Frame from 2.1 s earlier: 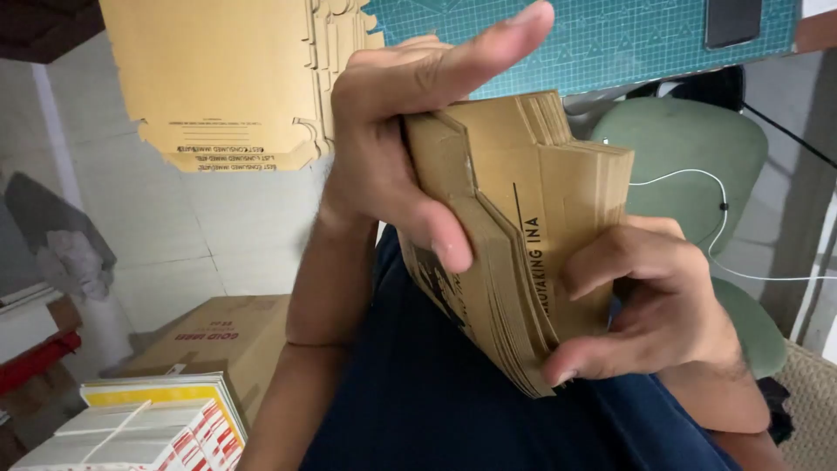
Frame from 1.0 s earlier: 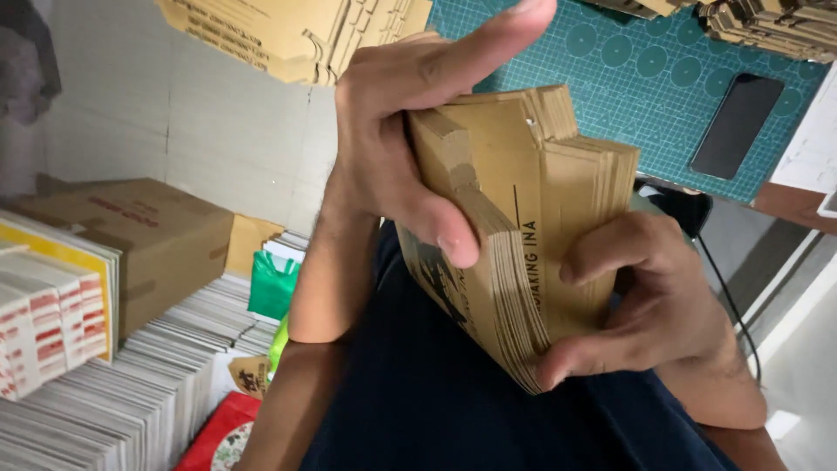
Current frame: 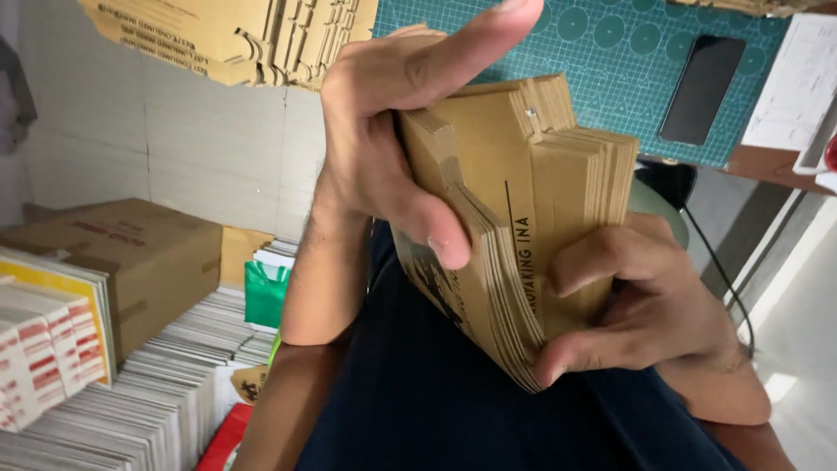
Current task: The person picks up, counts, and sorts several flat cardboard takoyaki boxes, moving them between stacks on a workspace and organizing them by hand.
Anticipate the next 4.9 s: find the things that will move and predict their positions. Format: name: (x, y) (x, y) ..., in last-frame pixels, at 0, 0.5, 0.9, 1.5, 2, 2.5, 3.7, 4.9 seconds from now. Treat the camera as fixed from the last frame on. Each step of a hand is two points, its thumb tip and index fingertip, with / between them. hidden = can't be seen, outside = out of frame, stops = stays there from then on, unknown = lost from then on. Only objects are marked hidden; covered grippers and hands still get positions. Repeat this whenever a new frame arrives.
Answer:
bundle of flat brown takoyaki boxes: (513, 222) (438, 216) (409, 205) (393, 196) (429, 201) (468, 228) (443, 226) (390, 230)
left hand: (447, 265)/(508, 16) (339, 235)/outside (292, 214)/outside (257, 221)/outside (317, 255)/outside (379, 306)/(355, 73) (345, 270)/(407, 20) (233, 247)/(252, 79)
right hand: (549, 376)/(566, 299) (457, 293)/(506, 261) (353, 352)/(404, 284) (360, 341)/(391, 271) (441, 333)/(452, 270) (516, 353)/(521, 297) (416, 375)/(438, 309) (387, 283)/(404, 268)

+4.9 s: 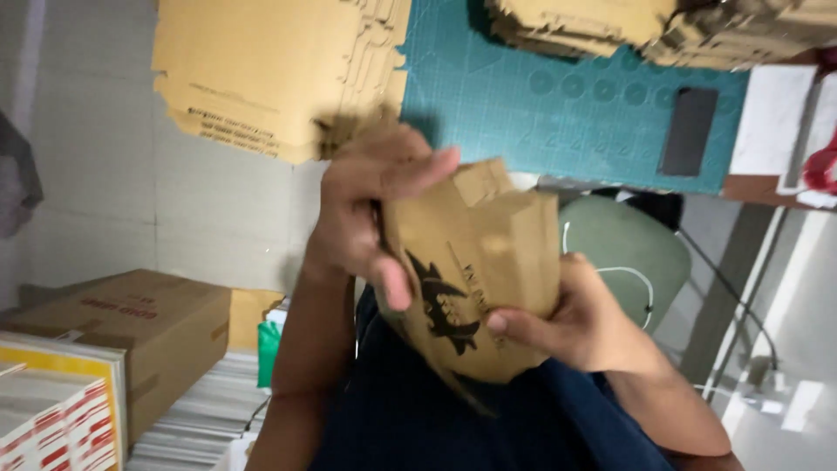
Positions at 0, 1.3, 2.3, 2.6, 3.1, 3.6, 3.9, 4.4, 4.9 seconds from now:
bundle of flat brown takoyaki boxes: (471, 275) hidden outside stops
stack of flat brown takoyaki boxes: hidden (256, 223) outside outside outside outside outside outside (264, 16)
left hand: (404, 302)/(445, 167) (217, 269)/(200, 275) outside (221, 98)/(196, 137) (296, 117)/(254, 127) (259, 125)/(270, 124) (277, 123)/(239, 115) (275, 100)/(259, 113) (215, 116)/(224, 138)

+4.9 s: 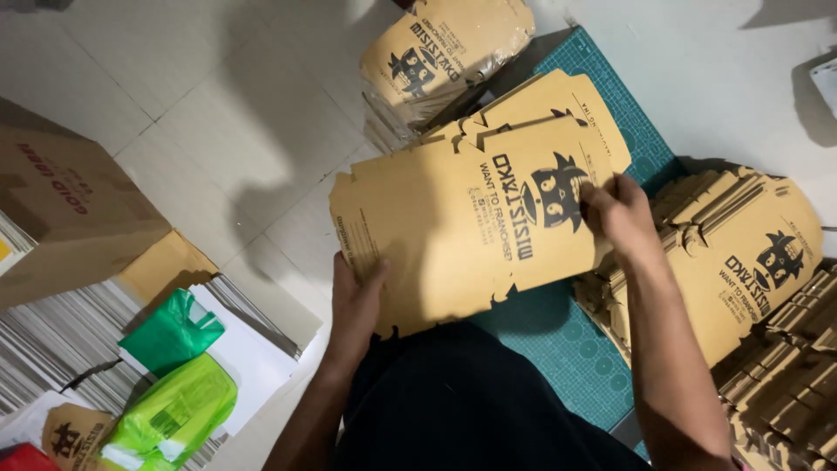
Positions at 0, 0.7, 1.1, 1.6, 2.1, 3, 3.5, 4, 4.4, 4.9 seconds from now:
stack of flat brown takoyaki boxes: (471, 222) (517, 171) (499, 190) (414, 353) (485, 442) outside outside outside outside outside
left hand: (386, 259)/(361, 247) (395, 230)/(352, 186) (353, 218)/(323, 170) (347, 275)/(355, 254) (368, 355)/(359, 313) outside outside outside outside outside
right hand: (579, 187)/(589, 184) (614, 194)/(680, 147) (662, 238)/(662, 196) (570, 409)/(565, 370) outside outside outside outside outside outside

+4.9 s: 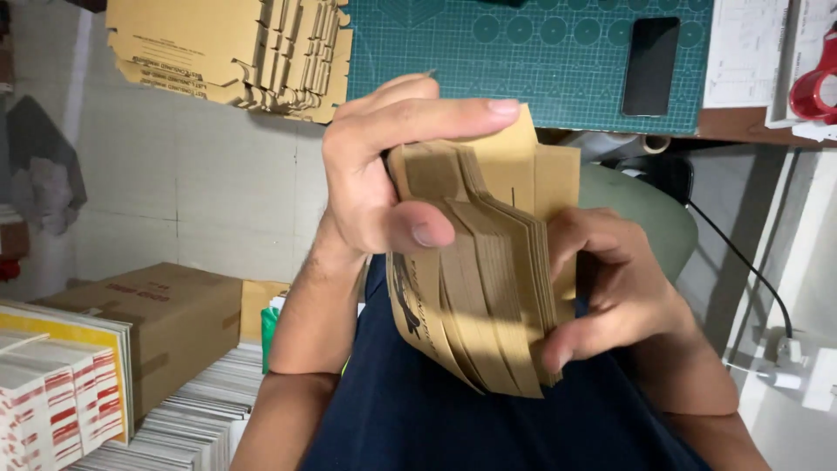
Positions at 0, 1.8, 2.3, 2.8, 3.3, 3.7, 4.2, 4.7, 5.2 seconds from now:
stack of flat brown takoyaki boxes: (477, 262) outside (230, 52) (233, 103) (197, 85) (241, 119) (238, 87) outside outside
left hand: (435, 239)/(496, 124) outside/(118, 55) (200, 91)/(210, 116) (184, 140)/(197, 156) (174, 123)/(192, 139) (106, 50)/(175, 95) (176, 244)/(214, 200) (120, 72)/(109, 94) (190, 14)/(173, 79)
right hand: (553, 364)/(555, 287) outside outside outside outside (346, 173)/(298, 124) outside outside outside

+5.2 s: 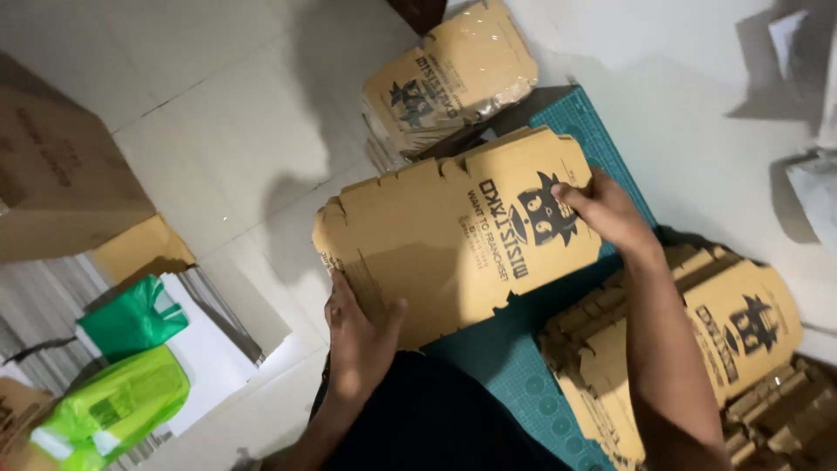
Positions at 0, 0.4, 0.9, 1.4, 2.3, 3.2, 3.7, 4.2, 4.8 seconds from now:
stack of flat brown takoyaki boxes: (458, 242) (468, 236) (490, 248) (422, 261) (462, 225) (459, 229) (458, 224) (436, 296) outside
left hand: (400, 300)/(331, 272) (413, 302)/(349, 256) (393, 305)/(363, 271) (333, 295)/(299, 284) (343, 259)/(287, 197) (337, 248)/(295, 188) (336, 247)/(309, 194) (298, 257)/(300, 218) (292, 419)/(330, 385)
right hand: (555, 187)/(575, 174) (573, 187)/(571, 176) (590, 198)/(605, 184) (527, 215)/(547, 208) (572, 262)/(671, 229) (562, 277)/(677, 227) (591, 262)/(634, 225) (585, 413)/(591, 353) outside

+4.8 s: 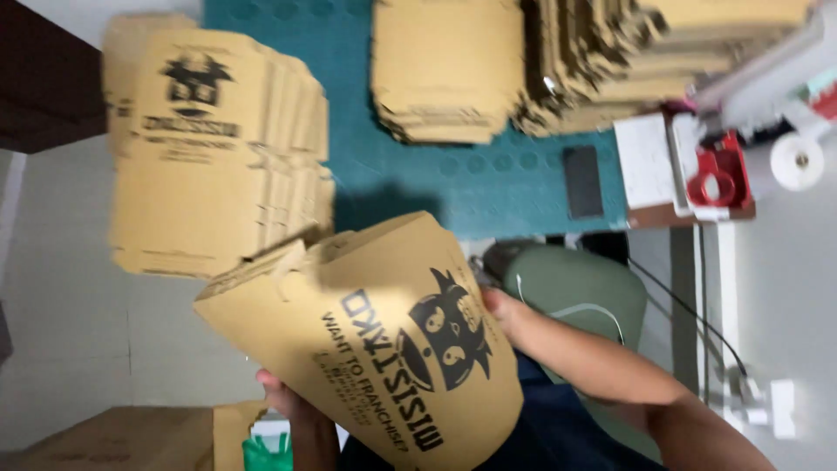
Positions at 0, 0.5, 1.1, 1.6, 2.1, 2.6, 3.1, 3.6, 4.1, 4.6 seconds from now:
stack of flat brown takoyaki boxes: (379, 340) (461, 379) (453, 462) outside outside outside outside outside outside outside
left hand: (267, 373)/(288, 332) (338, 370)/(345, 354) (478, 464)/(407, 407) outside/(278, 468) outside outside outside/(480, 455) outside/(470, 463) outside/(439, 460) outside
right hand: (461, 283)/(426, 250) (593, 399)/(518, 355) outside/(474, 433) outside outside outside outside/(522, 458) outside/(510, 462) outside outside

